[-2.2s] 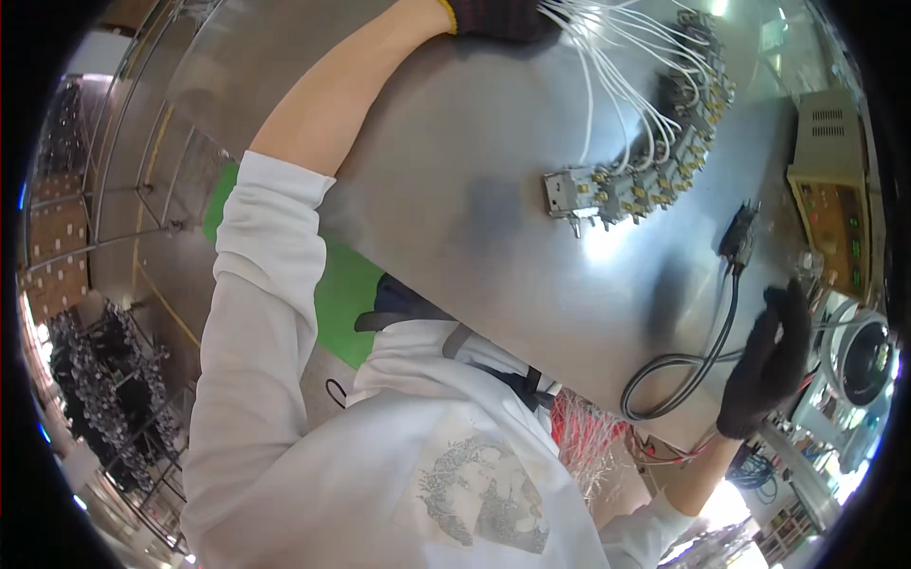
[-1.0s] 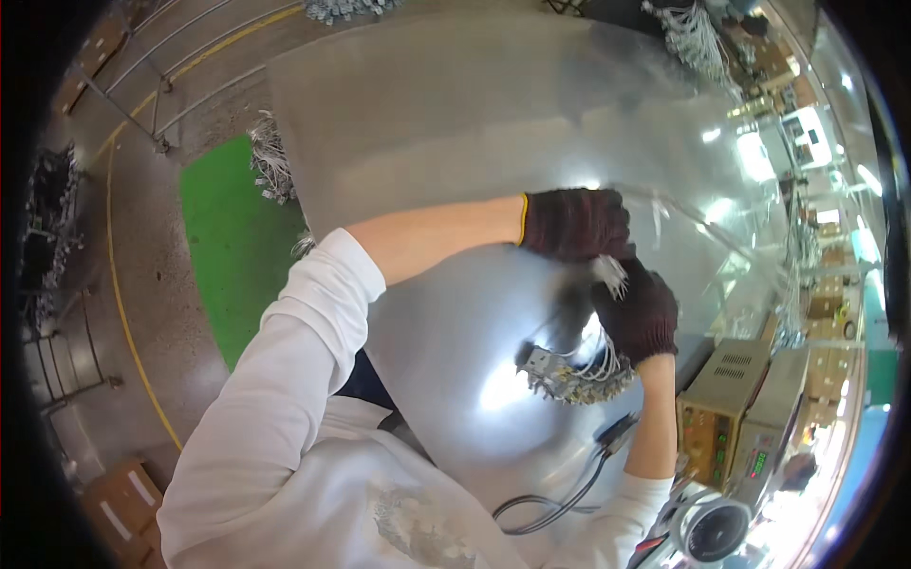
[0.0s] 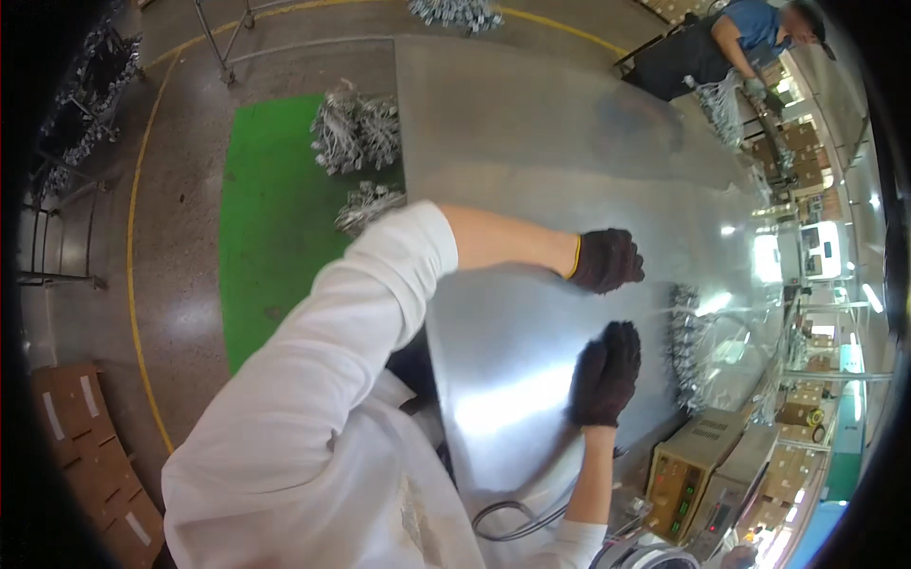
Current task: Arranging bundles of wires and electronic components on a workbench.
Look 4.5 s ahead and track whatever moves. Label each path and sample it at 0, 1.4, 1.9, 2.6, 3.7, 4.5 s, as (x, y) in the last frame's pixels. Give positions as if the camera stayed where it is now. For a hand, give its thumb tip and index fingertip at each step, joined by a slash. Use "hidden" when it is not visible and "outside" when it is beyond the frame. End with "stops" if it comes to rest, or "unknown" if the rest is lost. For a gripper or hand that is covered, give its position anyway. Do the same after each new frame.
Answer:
bundle of white wires with grey components: (370, 208) (364, 220) (342, 237) (295, 202) (662, 396) (625, 376)
left hand: (615, 276)/(622, 270) (353, 246)/(343, 243) (317, 241)/(308, 239) (210, 112)/(224, 111) (614, 322)/(577, 330) (639, 249)/(627, 259)
right hand: (598, 346)/(615, 329) (510, 212)/(522, 190) (514, 212)/(525, 191) (512, 221)/(519, 209) (598, 307)/(595, 295) (627, 410)/(665, 393)

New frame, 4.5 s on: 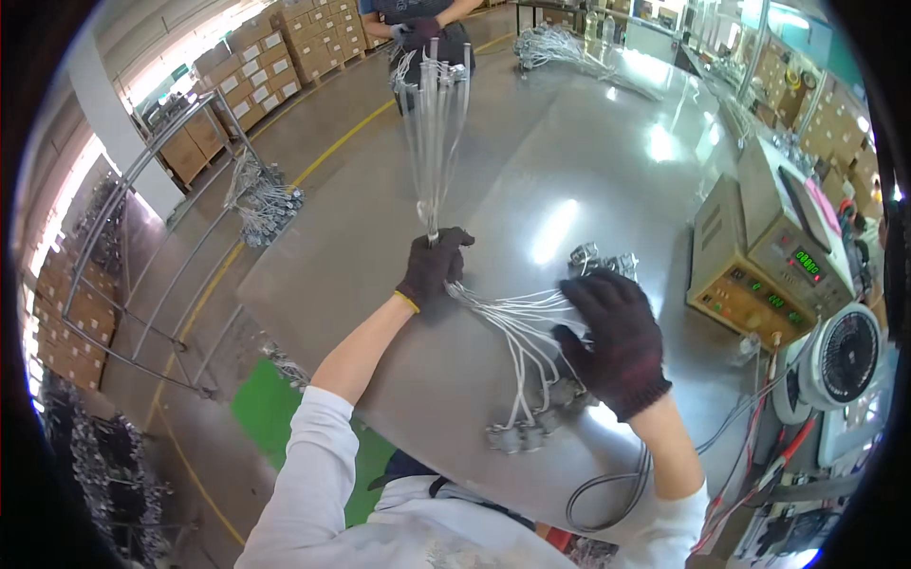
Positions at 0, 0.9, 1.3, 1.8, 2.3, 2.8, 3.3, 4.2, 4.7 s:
bundle of white wires with grey components: (524, 320) (503, 318) (498, 309) (495, 325) (486, 336) (485, 340) (491, 341) (480, 338) (532, 347)
left hand: (459, 231)/(467, 244) (470, 209)/(478, 220) (465, 208)/(473, 217) (463, 212)/(471, 220) (467, 210)/(475, 221) (476, 212)/(482, 224) (484, 217)/(487, 224) (460, 312)/(473, 288) (535, 325)/(563, 327)
right hand: (566, 334)/(567, 290) (595, 372)/(595, 353) (607, 309)/(639, 252) (594, 312)/(618, 281) (602, 329)/(613, 303) (582, 289)/(585, 271) (578, 305)/(570, 294) (580, 292)/(572, 281) (611, 293)/(605, 280)

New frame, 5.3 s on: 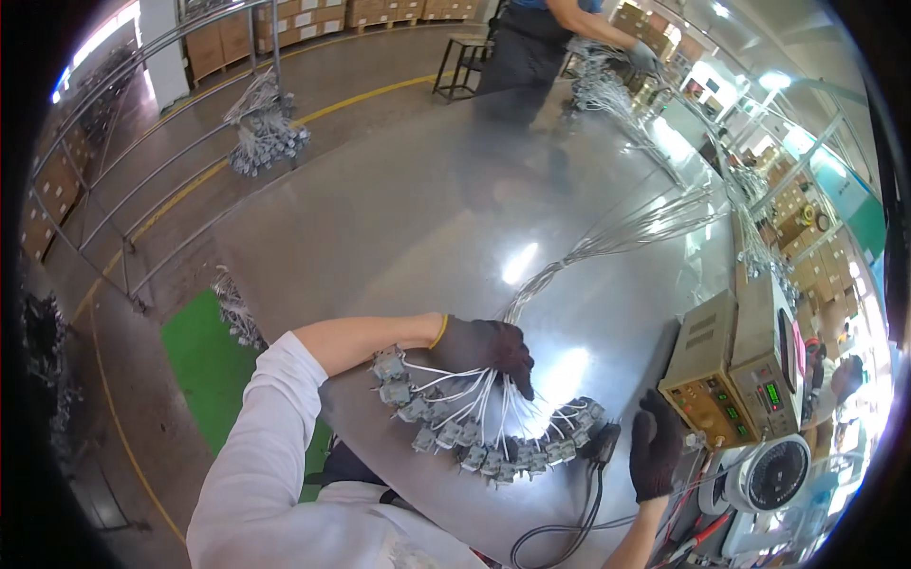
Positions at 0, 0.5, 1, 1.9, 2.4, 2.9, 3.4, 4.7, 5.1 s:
black test probe with cable: (604, 442) (604, 442) (602, 443) (583, 469) (616, 439) (612, 428) (609, 427) (592, 448) (594, 451)
right hand: (639, 418)/(651, 395) (606, 467)/(631, 445) (608, 457)/(626, 441) (589, 466)/(598, 458) (614, 443)/(622, 428) (613, 437)/(618, 415) (613, 435)/(615, 415) (601, 460)/(604, 441) (601, 462)/(604, 443)

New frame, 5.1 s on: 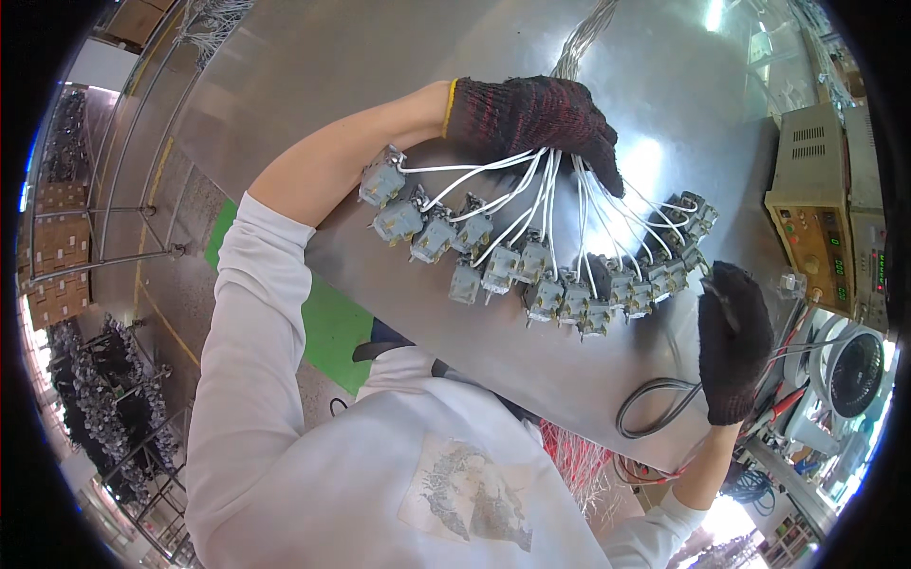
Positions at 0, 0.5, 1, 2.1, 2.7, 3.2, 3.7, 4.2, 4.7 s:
bundle of white wires with grey components: (558, 199) (557, 200) (558, 201) (576, 199) (581, 195) (582, 192) (588, 191) (593, 182) (595, 178)
black test probe with cable: (716, 296) (708, 291) (710, 303) (695, 284) (687, 288) (677, 280) (676, 306) (689, 292) (679, 270)
left hand: (576, 160)/(616, 187) (572, 154)/(612, 186) (558, 157)/(606, 182) (576, 146)/(626, 172) (559, 154)/(628, 158) (563, 161)/(634, 153) (560, 161)/(634, 149) (564, 157)/(632, 132) (566, 151)/(635, 123)
right hand: (710, 302)/(716, 276) (703, 299)/(711, 272) (698, 314)/(710, 289) (690, 303)/(695, 274) (686, 305)/(688, 277) (676, 294)/(679, 268) (674, 316)/(681, 291) (676, 300)/(685, 275) (672, 288)/(678, 264)

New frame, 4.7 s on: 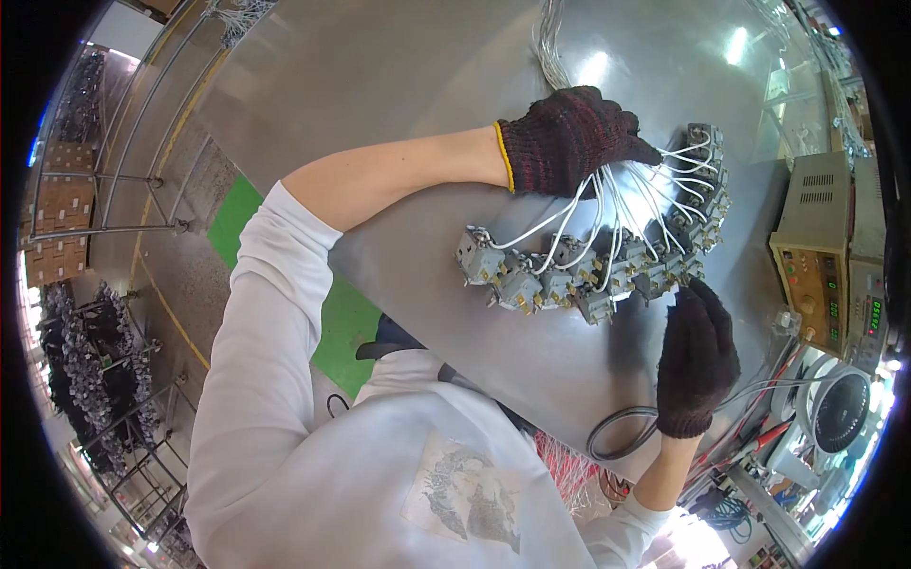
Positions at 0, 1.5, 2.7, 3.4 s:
bundle of white wires with grey components: (615, 206) (619, 199) (633, 189) (651, 150)
black test probe with cable: (685, 302) (652, 295) (665, 314) (688, 300)
left hand: (590, 177)/(659, 158) (592, 177)/(652, 141) (595, 163)/(658, 141) (547, 278)/(660, 234)
right hand: (676, 317)/(685, 295) (652, 309)/(661, 285) (655, 334)/(660, 310) (680, 314)/(690, 292)

